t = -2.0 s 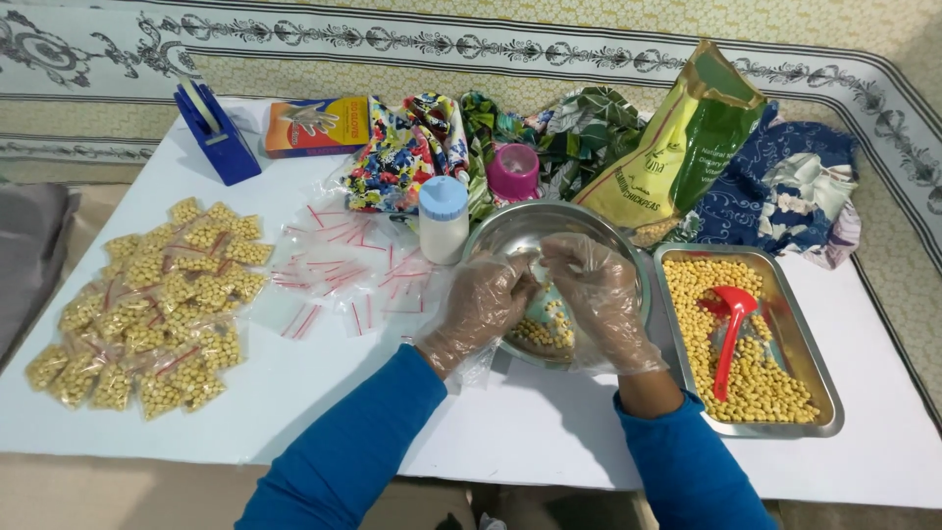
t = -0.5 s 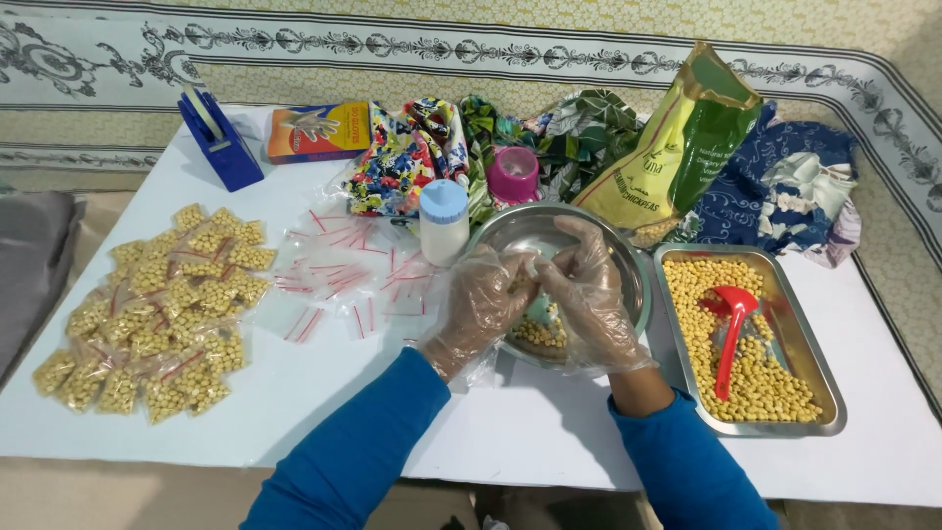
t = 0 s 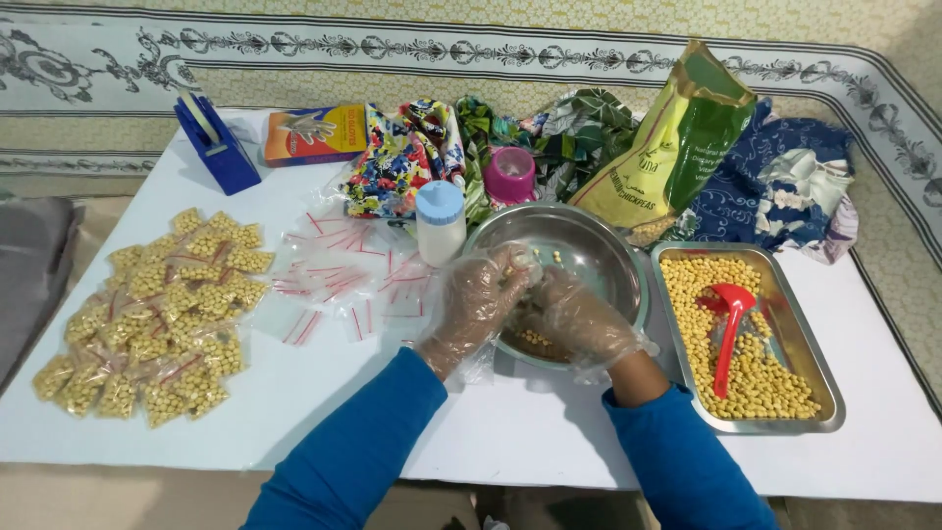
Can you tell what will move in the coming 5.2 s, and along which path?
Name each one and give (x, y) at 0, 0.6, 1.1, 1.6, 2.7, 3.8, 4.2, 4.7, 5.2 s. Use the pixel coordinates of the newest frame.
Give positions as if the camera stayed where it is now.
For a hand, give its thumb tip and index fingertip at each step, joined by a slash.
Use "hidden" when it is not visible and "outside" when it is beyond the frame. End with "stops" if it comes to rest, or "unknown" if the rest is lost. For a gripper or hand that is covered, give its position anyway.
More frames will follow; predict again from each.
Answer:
left hand: (532, 268)/(515, 265) (532, 270)/(523, 250) (530, 273)/(523, 245) (526, 294)/(525, 261) (528, 289)/(509, 295) (525, 291)/(530, 253) (531, 278)/(524, 260) (521, 259)/(511, 246) (531, 259)/(521, 244)
right hand: (518, 317)/(534, 294) (537, 345)/(553, 315) (545, 331)/(550, 311) (553, 283)/(549, 261) (541, 280)/(512, 259) (543, 271)/(541, 247) (553, 254)/(549, 246) (523, 308)/(525, 295) (516, 282)/(527, 260)

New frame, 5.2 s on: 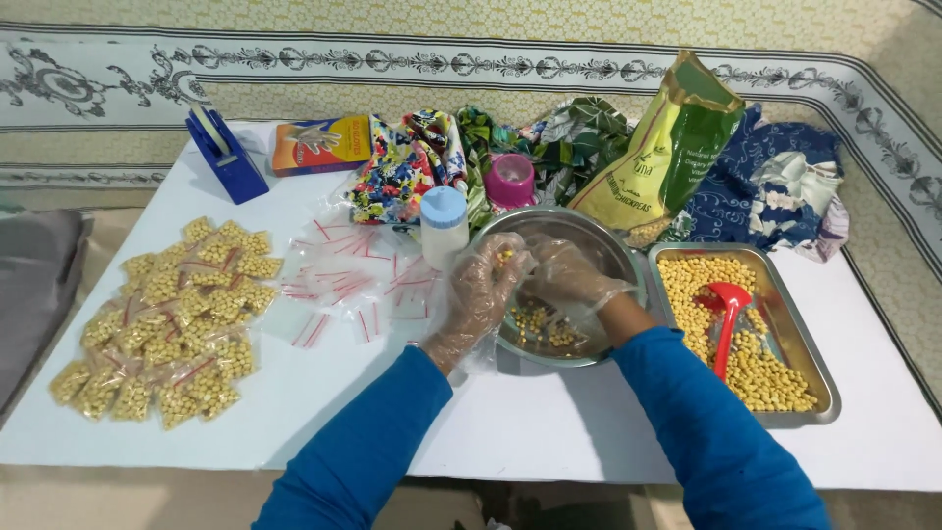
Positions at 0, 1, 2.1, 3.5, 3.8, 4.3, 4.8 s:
small clear zip bag of chickpeas: (508, 259) (517, 269) (518, 269) (528, 266) stops
left hand: (530, 255)/(520, 241) (533, 272)/(523, 250) (535, 271)/(518, 271) (539, 275)/(521, 245) (542, 266)/(529, 247) (536, 273)/(528, 254) (526, 265)/(518, 271)
right hand: (517, 280)/(526, 259) (540, 331)/(547, 310) (525, 262)/(515, 250) (540, 252)/(549, 247) (539, 259)/(544, 254) (539, 252)/(542, 253) (535, 277)/(536, 265)

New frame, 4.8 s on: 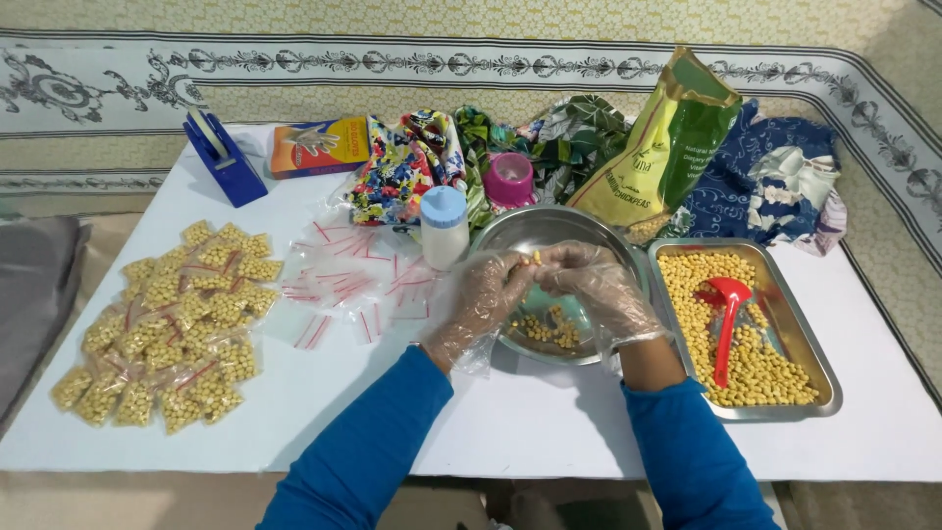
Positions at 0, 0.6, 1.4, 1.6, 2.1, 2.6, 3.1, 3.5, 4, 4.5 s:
small clear zip bag of chickpeas: (533, 264) (531, 283) (533, 282) (531, 282) (531, 284) (534, 271) (536, 263) (504, 272) (322, 312) (216, 308)
left hand: (531, 263)/(522, 269) (533, 272)/(526, 272) (537, 272)/(526, 268) (535, 275)/(525, 275) (537, 267)/(528, 266) (533, 260)/(524, 257) (528, 258)/(524, 260) (493, 259)/(486, 258) (293, 302)/(301, 305) (169, 306)/(183, 307)
right hand: (539, 275)/(540, 263) (540, 277)/(543, 272) (542, 280)/(547, 276) (541, 285)/(542, 278) (531, 267)/(535, 263) (549, 270)/(556, 255) (550, 252)/(555, 249) (522, 253)/(525, 254) (311, 287)/(317, 287) (216, 279)/(211, 275)

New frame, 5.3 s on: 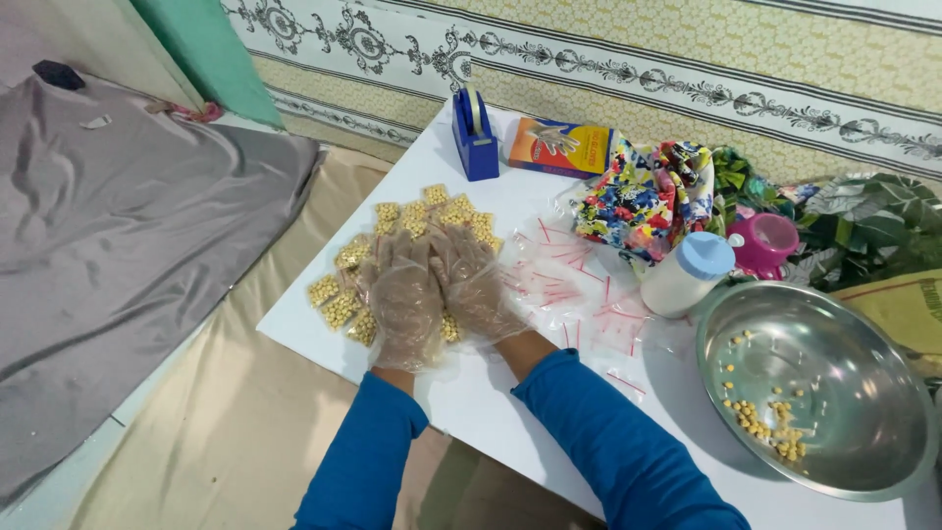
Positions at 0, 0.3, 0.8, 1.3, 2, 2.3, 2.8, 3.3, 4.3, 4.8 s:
left hand: (436, 262)/(428, 241) (442, 270)/(433, 245) (527, 281)/(539, 246) (886, 413)/outside outside outside outside outside outside outside
right hand: (426, 265)/(428, 238) (431, 267)/(437, 242) (525, 289)/(533, 254) (902, 410)/(897, 385) outside outside outside outside outside outside

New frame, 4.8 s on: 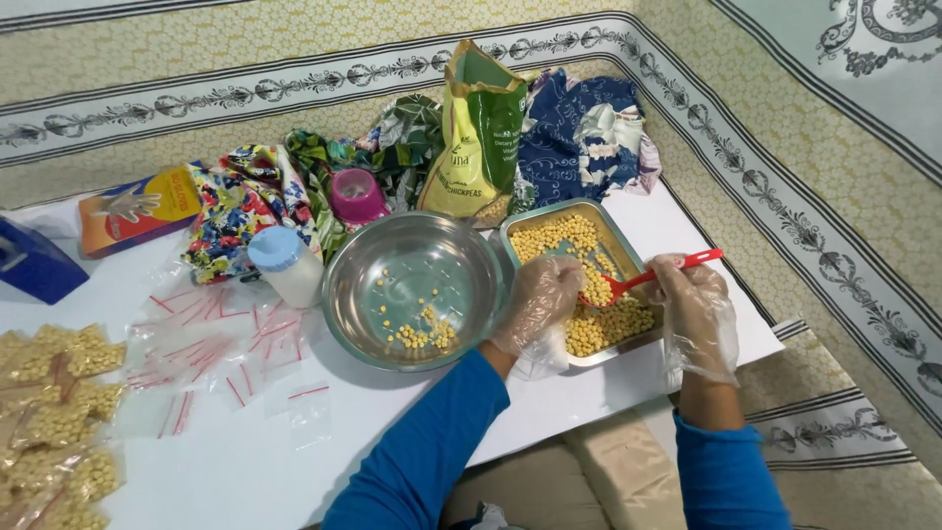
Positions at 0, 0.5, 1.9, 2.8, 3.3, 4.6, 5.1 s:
red plastic scoop: (636, 281) (498, 257) (566, 240) (630, 291) (623, 289) (555, 253) (387, 294)
left hand: (582, 276)/(585, 269) (450, 263)/(444, 256) (532, 286)/(534, 257) (582, 310)/(570, 308) (561, 287)/(566, 290) (502, 260)/(508, 254) (366, 287)/(372, 291)
right hand: (660, 261)/(652, 263) (510, 232)/(507, 240) (575, 235)/(572, 229) (625, 287)/(640, 289) (637, 258)/(627, 280) (584, 220)/(567, 236) (378, 291)/(390, 293)

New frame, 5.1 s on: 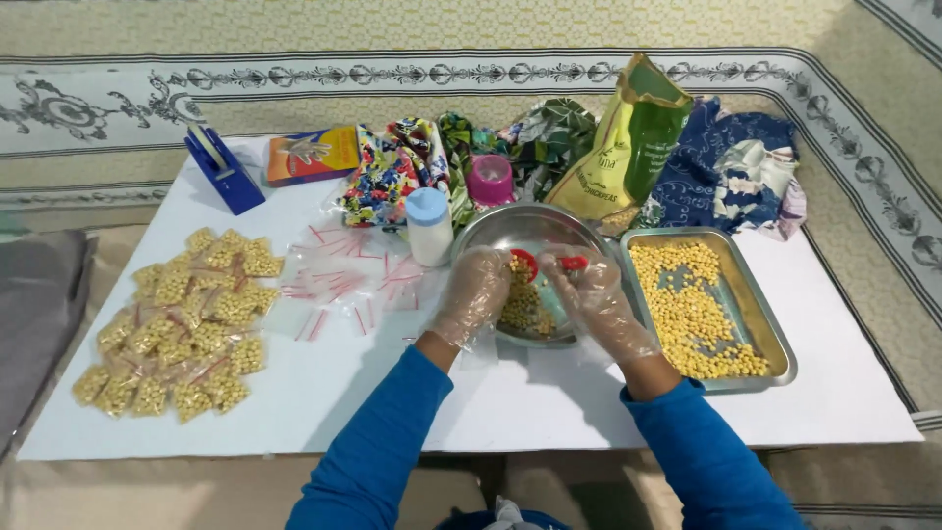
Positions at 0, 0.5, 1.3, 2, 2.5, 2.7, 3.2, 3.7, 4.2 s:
red plastic scoop: (540, 265) (584, 244) (735, 259) (759, 307) (749, 327) (755, 324) (766, 310) (645, 237) (529, 257)
left hand: (512, 256)/(512, 263) (523, 251)/(521, 237) (675, 278)/(658, 284) (688, 320)/(685, 315) (696, 323)/(684, 315) (700, 301)/(691, 304) (699, 293)/(700, 293) (584, 232)/(583, 219) (501, 257)/(500, 247)
right hand: (538, 259)/(544, 265) (596, 228)/(590, 238) (741, 268)/(747, 252) (760, 311)/(768, 322) (761, 297)/(751, 325) (783, 299)/(762, 317) (811, 290)/(787, 301) (685, 212)/(668, 224) (535, 264)/(537, 257)

